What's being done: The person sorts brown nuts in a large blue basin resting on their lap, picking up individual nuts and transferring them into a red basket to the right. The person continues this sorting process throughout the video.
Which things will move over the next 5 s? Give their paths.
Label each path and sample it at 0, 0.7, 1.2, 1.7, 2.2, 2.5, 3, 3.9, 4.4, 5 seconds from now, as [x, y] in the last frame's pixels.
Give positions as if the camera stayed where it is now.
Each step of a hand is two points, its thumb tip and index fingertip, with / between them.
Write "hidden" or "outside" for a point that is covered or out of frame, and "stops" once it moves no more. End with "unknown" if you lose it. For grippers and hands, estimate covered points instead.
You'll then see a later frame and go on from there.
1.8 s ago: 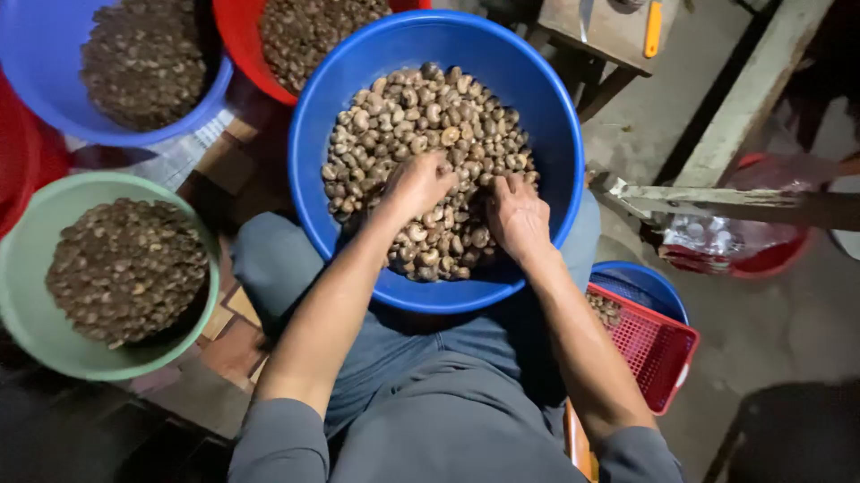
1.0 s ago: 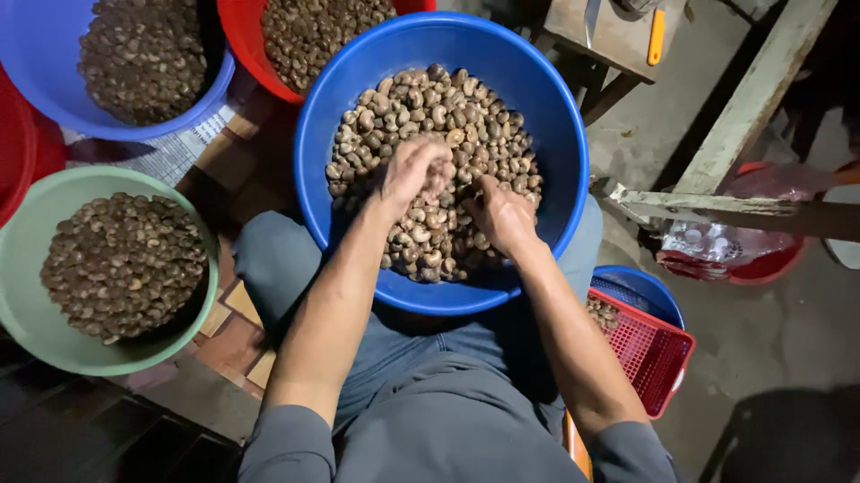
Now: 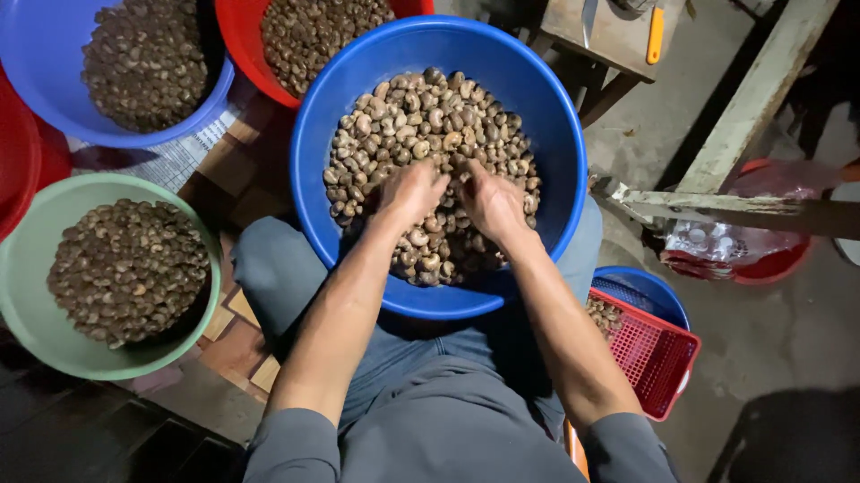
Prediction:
handful of brown nuts: hidden [495, 182] [489, 185] [483, 189] [476, 193] [489, 181] [469, 185] [433, 193] [477, 198] [656, 308]
left hand: [443, 179]/[436, 173] [432, 187]/[432, 179] [435, 191]/[424, 187] [440, 189]/[430, 188] [430, 142]/[430, 149] [433, 179]/[435, 167] [433, 156]/[425, 157] [429, 139]/[429, 141] [440, 150]/[456, 147] [476, 233]/[478, 216]
right hand: [459, 193]/[468, 173] [506, 145]/[483, 152] [461, 191]/[458, 167] [462, 172]/[468, 176] [474, 151]/[463, 167] [487, 145]/[478, 157] [442, 193]/[441, 179] [442, 177]/[436, 189] [497, 160]/[474, 176] [681, 291]/[664, 294]

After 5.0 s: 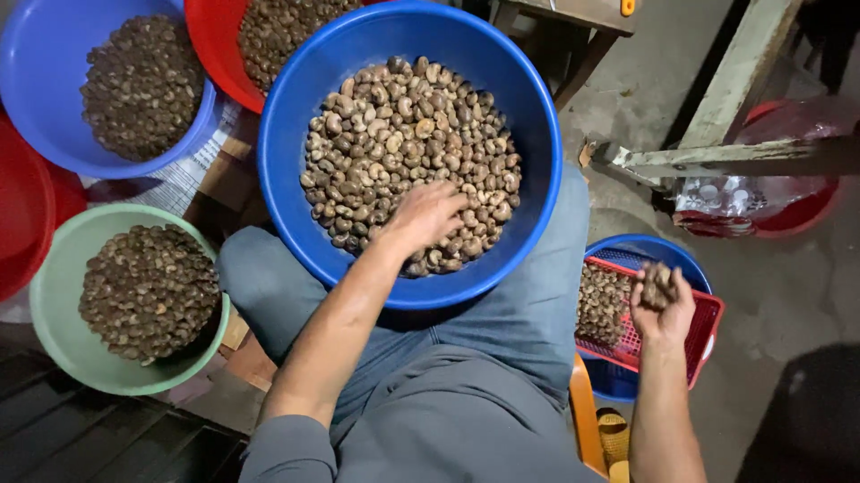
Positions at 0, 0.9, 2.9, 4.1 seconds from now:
left hand: [461, 225]/[463, 208] [437, 197]/[432, 195] [420, 165]/[424, 173] [388, 165]/[396, 167]
right hand: [681, 267]/[664, 271] [477, 230]/[482, 209] [457, 197]/[468, 195] [431, 219]/[428, 205]

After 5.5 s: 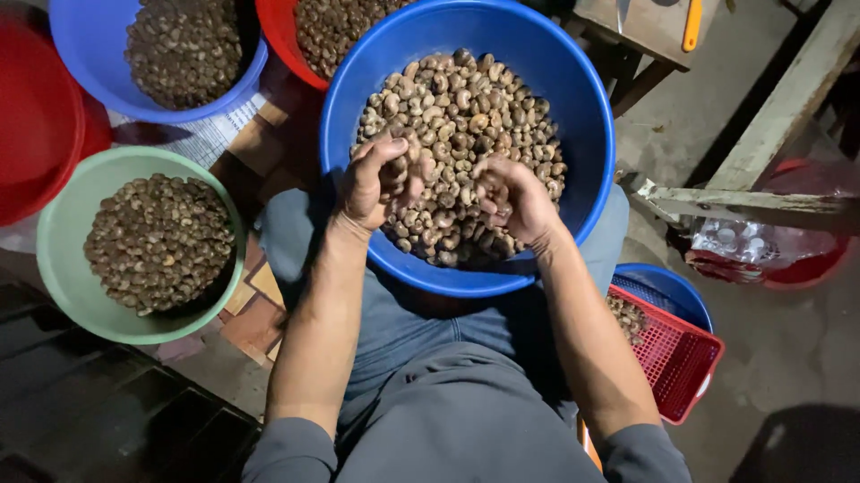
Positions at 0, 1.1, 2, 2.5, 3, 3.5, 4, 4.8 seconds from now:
handful of brown nuts: [494, 196] [511, 186] hidden hidden hidden [459, 203] [488, 199] [641, 356]
left hand: [408, 136]/[416, 144] [446, 225]/[440, 219] [428, 194]/[421, 188] [442, 174]/[434, 176] [418, 137]/[420, 145] [469, 187]/[469, 181] [451, 173]/[459, 168] [458, 245]/[456, 227]
right hand: [492, 159]/[488, 175] [514, 151]/[494, 158] [461, 183]/[458, 180] [463, 169]/[467, 176] [441, 188]/[453, 182] [476, 151]/[449, 189] [511, 164]/[480, 173] [678, 344]/[657, 345]

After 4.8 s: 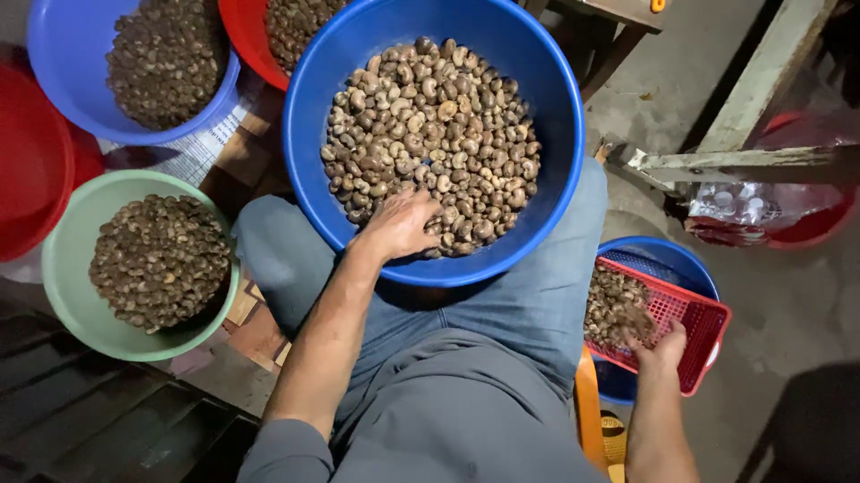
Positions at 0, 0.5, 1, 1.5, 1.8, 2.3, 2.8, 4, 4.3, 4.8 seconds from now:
left hand: [436, 237]/[433, 219] [416, 193]/[426, 190] [430, 225]/[424, 221] [409, 169]/[414, 183] [411, 191]/[409, 198] [421, 232]/[409, 240] [405, 173]/[405, 178] [391, 152]/[396, 151] [399, 198]/[397, 197] [408, 215]/[405, 203]
right hand: [676, 313]/[655, 316] [552, 209]/[548, 195] [457, 227]/[462, 208] [446, 221]/[447, 199] [446, 227]/[456, 206] [468, 171]/[465, 191] [454, 218]/[448, 187] [427, 237]/[427, 198] [425, 188]/[425, 182] [473, 145]/[455, 150]

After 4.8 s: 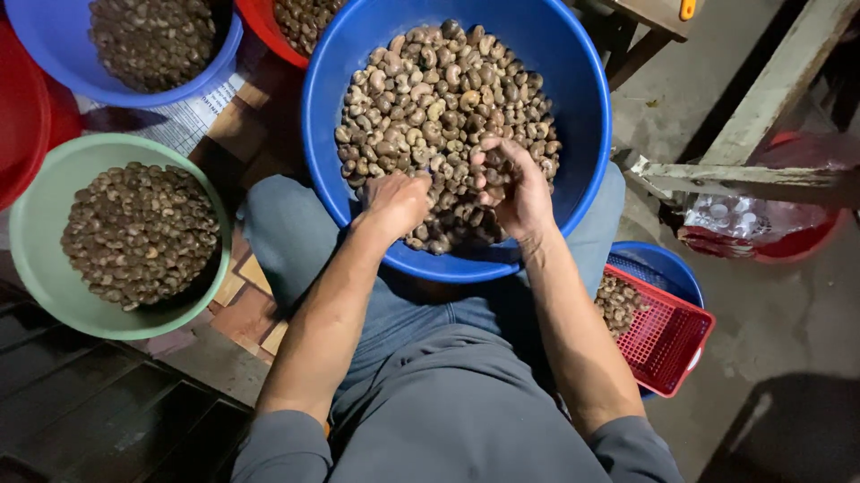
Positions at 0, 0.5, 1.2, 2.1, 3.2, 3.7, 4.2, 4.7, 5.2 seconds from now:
handful of brown nuts: [497, 172] [470, 186] [557, 209] [630, 305] hidden hidden hidden hidden hidden
left hand: [426, 205]/[423, 193] [472, 178]/[475, 166] [451, 179]/[454, 173] [462, 223]/[463, 215] [451, 187]/[449, 191] [445, 204]/[442, 180] [465, 157]/[469, 152] [461, 179]/[467, 156] [455, 131]/[454, 134]
right hand: [508, 140]/[486, 143] [499, 157]/[459, 178] [594, 173]/[558, 186] [649, 286]/[656, 287] [497, 167]/[502, 159] [475, 225]/[485, 198] [534, 160]/[523, 172] [526, 152]/[525, 178] [473, 193]/[476, 176]

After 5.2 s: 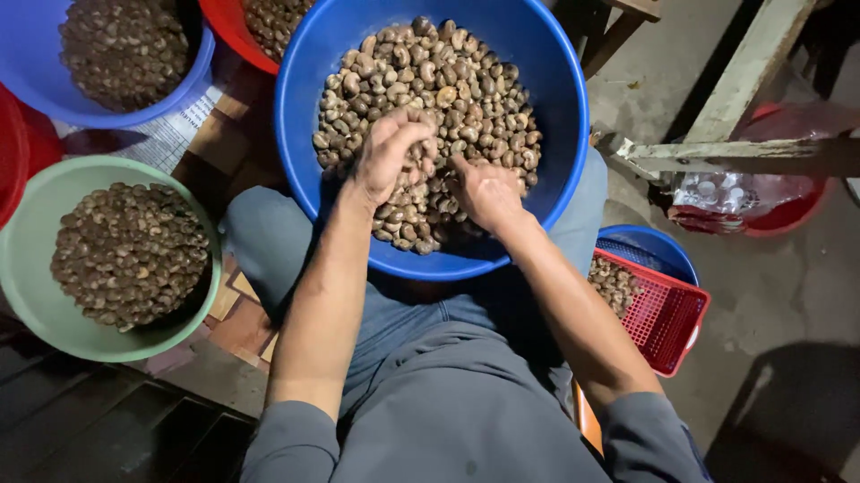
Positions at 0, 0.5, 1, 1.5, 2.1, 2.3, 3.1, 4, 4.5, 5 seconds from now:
handful of brown nuts: hidden hidden hidden [509, 158] hidden hidden hidden [514, 149] [499, 167] [472, 190]
left hand: [433, 125]/[434, 128] [439, 156]/[432, 155] [429, 178]/[421, 175] [429, 112]/[439, 122] [431, 173]/[434, 167] [432, 175]/[432, 169] [437, 145]/[429, 158] [424, 199]/[417, 200] [432, 202]/[420, 200] [489, 185]/[497, 171]
right hand: [460, 187]/[461, 169] [468, 188]/[465, 177] [460, 197]/[472, 186] [534, 113]/[497, 127] [460, 211]/[464, 190] [456, 201]/[464, 191] [459, 183]/[467, 173] [527, 108]/[504, 116] [503, 121]/[489, 138] [493, 141]/[458, 162]

